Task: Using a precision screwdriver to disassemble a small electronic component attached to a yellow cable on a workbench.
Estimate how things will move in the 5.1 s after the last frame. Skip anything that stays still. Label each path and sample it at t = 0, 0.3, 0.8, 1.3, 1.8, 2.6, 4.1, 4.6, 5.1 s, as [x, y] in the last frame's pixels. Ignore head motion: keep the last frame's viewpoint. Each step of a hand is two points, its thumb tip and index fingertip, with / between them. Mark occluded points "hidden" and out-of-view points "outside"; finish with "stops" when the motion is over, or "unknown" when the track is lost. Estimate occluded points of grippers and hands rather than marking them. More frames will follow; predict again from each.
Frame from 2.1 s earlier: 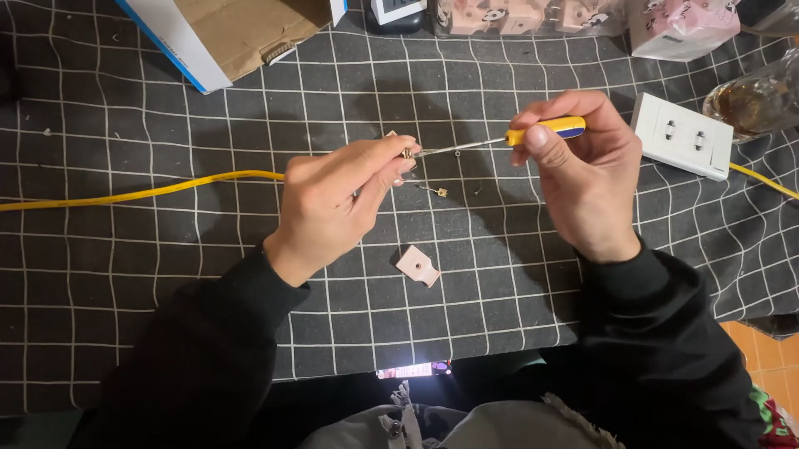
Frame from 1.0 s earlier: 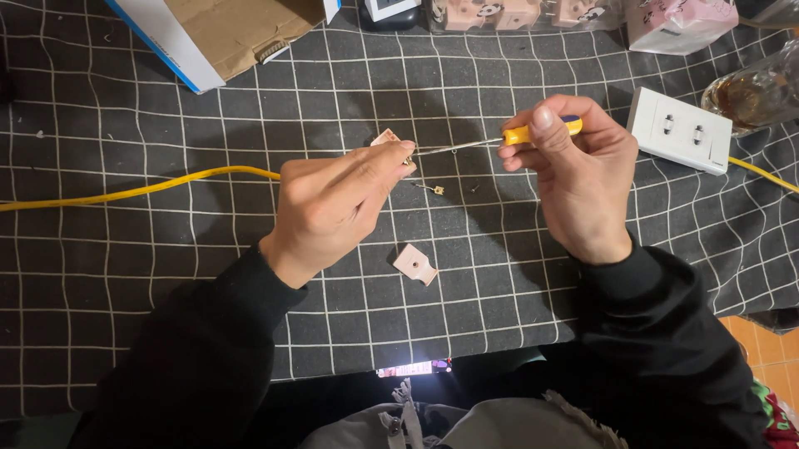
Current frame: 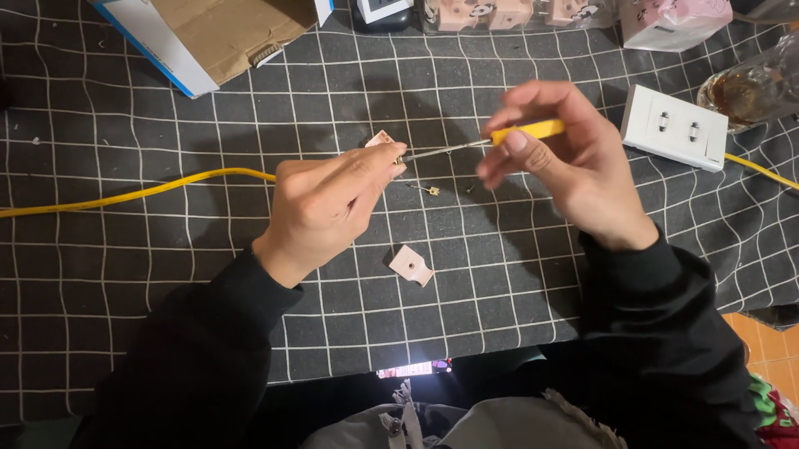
yellow and blue screwdriver: [498, 137] [498, 144] [498, 146] [497, 134] [490, 139] [491, 198] [520, 216] [508, 246] [512, 233]
yellow cable: [181, 182] [179, 183] [179, 185] [181, 182] [184, 181] [204, 211] [208, 221] [202, 234] [204, 232]
brass plug prong: [398, 160] [396, 158] [395, 159] [397, 158] [396, 155] [431, 197] [445, 187] [445, 198] [441, 203]
left hand: [398, 165]/[398, 149] [396, 165]/[396, 150] [396, 165]/[396, 150] [398, 165]/[395, 150] [396, 163]/[397, 146] [429, 203]/[437, 178] [415, 185]/[414, 189] [426, 197]/[427, 204] [428, 206]/[431, 202]
right hand: [508, 139]/[505, 106] [512, 133]/[515, 116] [536, 119]/[516, 111] [507, 142]/[515, 119] [502, 143]/[513, 113] [452, 207]/[434, 191] [456, 195]/[459, 188] [467, 200]/[462, 193] [469, 204]/[458, 203]

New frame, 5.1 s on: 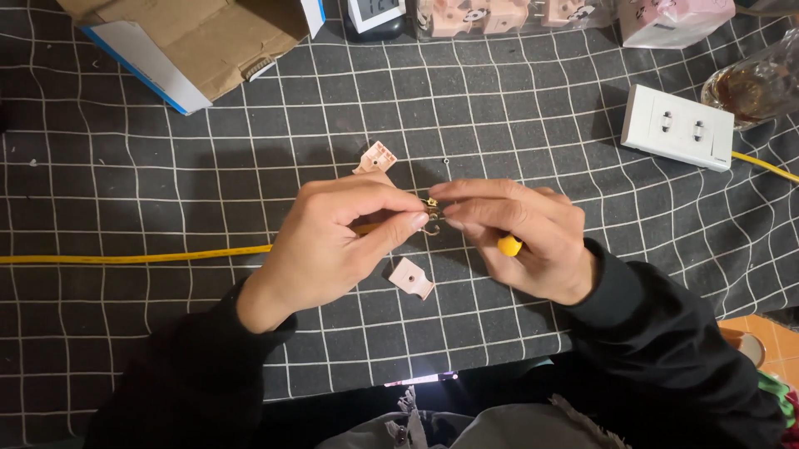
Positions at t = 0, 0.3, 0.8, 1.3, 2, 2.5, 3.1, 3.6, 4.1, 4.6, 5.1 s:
yellow and blue screwdriver: [509, 246] [517, 249] [517, 234] [519, 234] [496, 260] [279, 253] [366, 275] [375, 276] [385, 275] [398, 256] [357, 254]
yellow cable: [196, 254] [196, 252] [201, 237] [202, 231] [189, 235] [191, 242] [187, 236] [191, 234] [195, 233] stops
brass plug prong: [436, 216] [438, 229] [445, 221] [448, 213] [434, 219] [425, 222] [429, 211] [430, 209] [434, 207] [435, 198] [436, 193]
left hand: [422, 220]/[426, 215] [426, 234]/[435, 221] [440, 234]/[435, 200] [443, 239]/[430, 221] [512, 269]/[475, 251] [254, 263]/[279, 236] [357, 304]/[308, 311] [368, 291]/[330, 292] [393, 295]/[344, 301] [428, 302]/[385, 270] [387, 276]/[381, 252]
right hand: [465, 216]/[453, 215] [473, 218]/[459, 233] [465, 215]/[469, 220] [470, 208]/[474, 216] [451, 245]/[446, 229] [452, 217]/[450, 222] [448, 204]/[454, 207] [449, 202]/[454, 205] [450, 201]/[453, 203] [450, 194]/[456, 195] [451, 185]/[456, 188]

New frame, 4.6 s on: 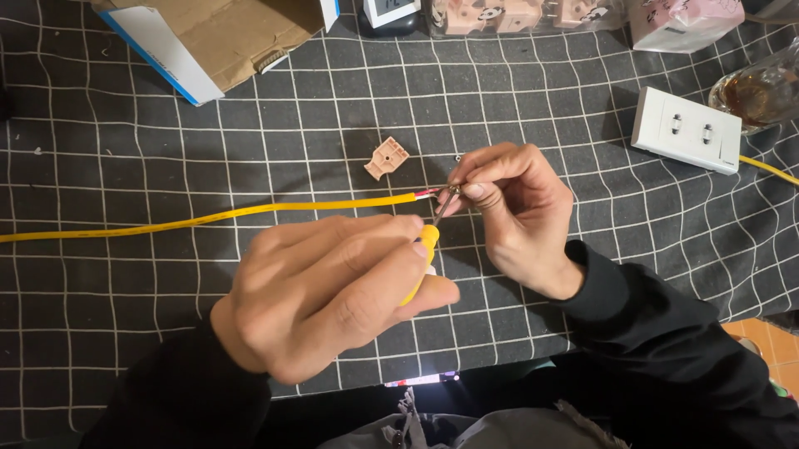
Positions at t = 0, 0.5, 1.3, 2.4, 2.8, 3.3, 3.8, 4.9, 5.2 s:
yellow and blue screwdriver: [427, 241] [385, 238] [394, 244] [399, 246] [408, 248] [420, 230] [412, 239] [292, 225] [357, 249]
yellow cable: [215, 217] [214, 215] [216, 216] [213, 216] [211, 215] [212, 212] [224, 208] [154, 228] [204, 211]
brass plug prong: [454, 188] [455, 184] [452, 183] [449, 183] [447, 183] [447, 177] [442, 187] [437, 181] [437, 178]
left hand: [456, 288]/[416, 254] [417, 260]/[408, 238] [451, 268]/[421, 239] [461, 282]/[409, 252] [437, 262]/[424, 260] [443, 265]/[407, 250] [415, 253]/[399, 258] [331, 206]/[332, 194] [348, 242]/[343, 238]
right hand: [470, 185]/[476, 186] [471, 176]/[476, 179] [470, 175]/[472, 180] [464, 177]/[468, 179] [462, 177]/[465, 179] [462, 172]/[465, 175] [457, 181]/[460, 186] [449, 176]/[450, 172] [449, 173]/[450, 169]

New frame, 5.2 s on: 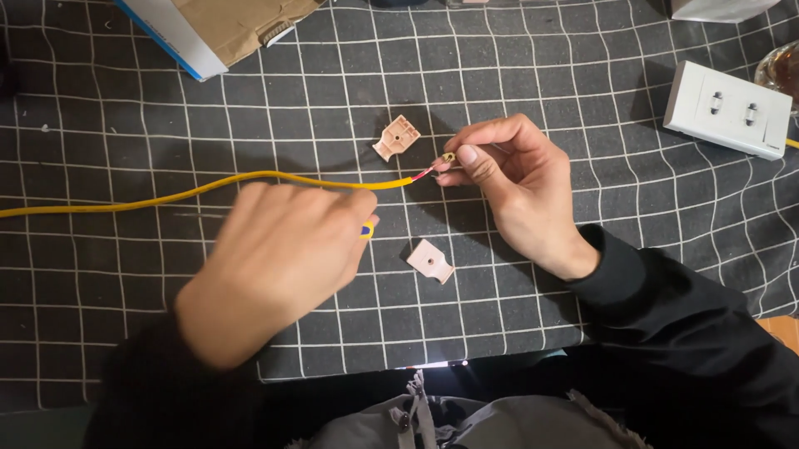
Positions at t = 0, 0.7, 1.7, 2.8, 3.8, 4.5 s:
yellow and blue screwdriver: [365, 231] [383, 215] [362, 172] [371, 176] [376, 193] [402, 206]
brass plug prong: [449, 157] [447, 162] hidden hidden [441, 182] [448, 150]
left hand: [355, 224]/[350, 220] [414, 191]/[418, 190] [373, 165]/[379, 155] [403, 170]/[413, 160] [435, 186]/[437, 175] [417, 208]/[409, 196]
right hand: [462, 153]/[463, 148] [462, 161]/[466, 151] [442, 179]/[437, 150] [471, 132]/[453, 118] [449, 197]/[457, 184] [451, 161]/[463, 154]

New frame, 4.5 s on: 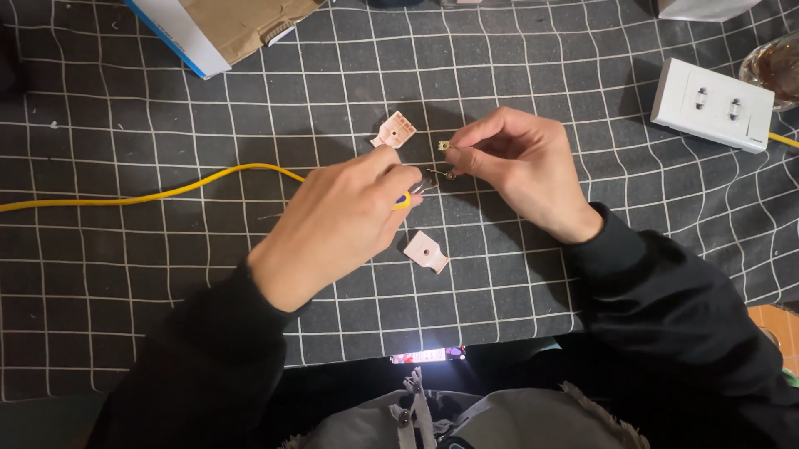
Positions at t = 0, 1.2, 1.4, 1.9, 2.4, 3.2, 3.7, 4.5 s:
yellow and blue screwdriver: [401, 201] [383, 185] [383, 186] [386, 188] [400, 198] [399, 202] hidden hidden
yellow cable: [202, 182] [203, 180] [201, 182] [205, 181] [211, 186] [224, 186] stops
brass plug prong: [444, 146] [432, 171] [429, 176] [429, 175] [434, 178] hidden hidden hidden
left hand: [415, 202]/[407, 191] [410, 183]/[409, 185] [411, 183]/[408, 188] [416, 184]/[415, 181] [383, 187]/[425, 171] [435, 174]/[438, 172] [426, 171]/[435, 164] [428, 180]/[434, 169]
right hand: [447, 157]/[459, 150] [443, 181]/[439, 167] [441, 185]/[431, 169] [436, 180]/[432, 173] [447, 170]/[447, 148] [452, 171]/[459, 150] stops

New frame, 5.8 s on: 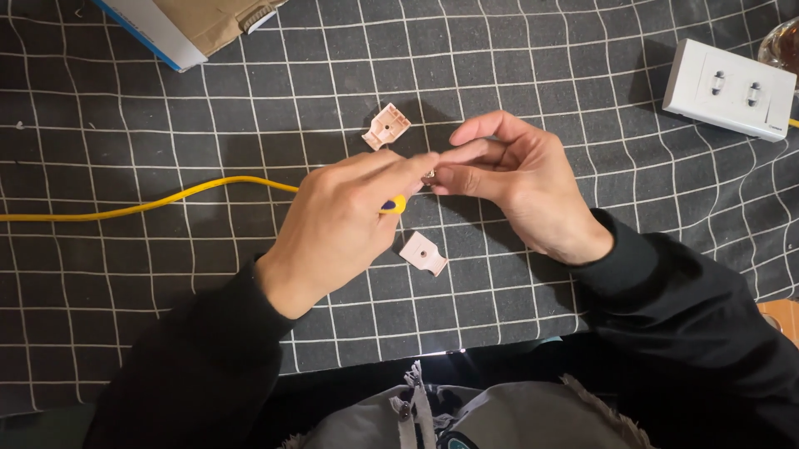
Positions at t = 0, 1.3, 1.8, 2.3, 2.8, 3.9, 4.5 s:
yellow and blue screwdriver: [392, 205] [397, 198] [396, 197] [387, 192] [387, 192] [367, 189] [359, 180]
brass plug prong: [429, 176] [427, 173] [432, 163] [436, 156] [435, 163] [433, 155] [429, 160]
left hand: [388, 195]/[433, 157] [394, 193]/[413, 178] [387, 184]/[406, 179] [402, 170]/[402, 181] [407, 172]/[408, 177] [407, 161]/[408, 168] [408, 161]/[408, 177]
right hand: [444, 178]/[453, 145] [434, 177]/[432, 159] [441, 161]/[458, 148] [454, 153]/[449, 137] [452, 155]/[458, 141] [450, 228]/[444, 214] [449, 183]/[449, 166]

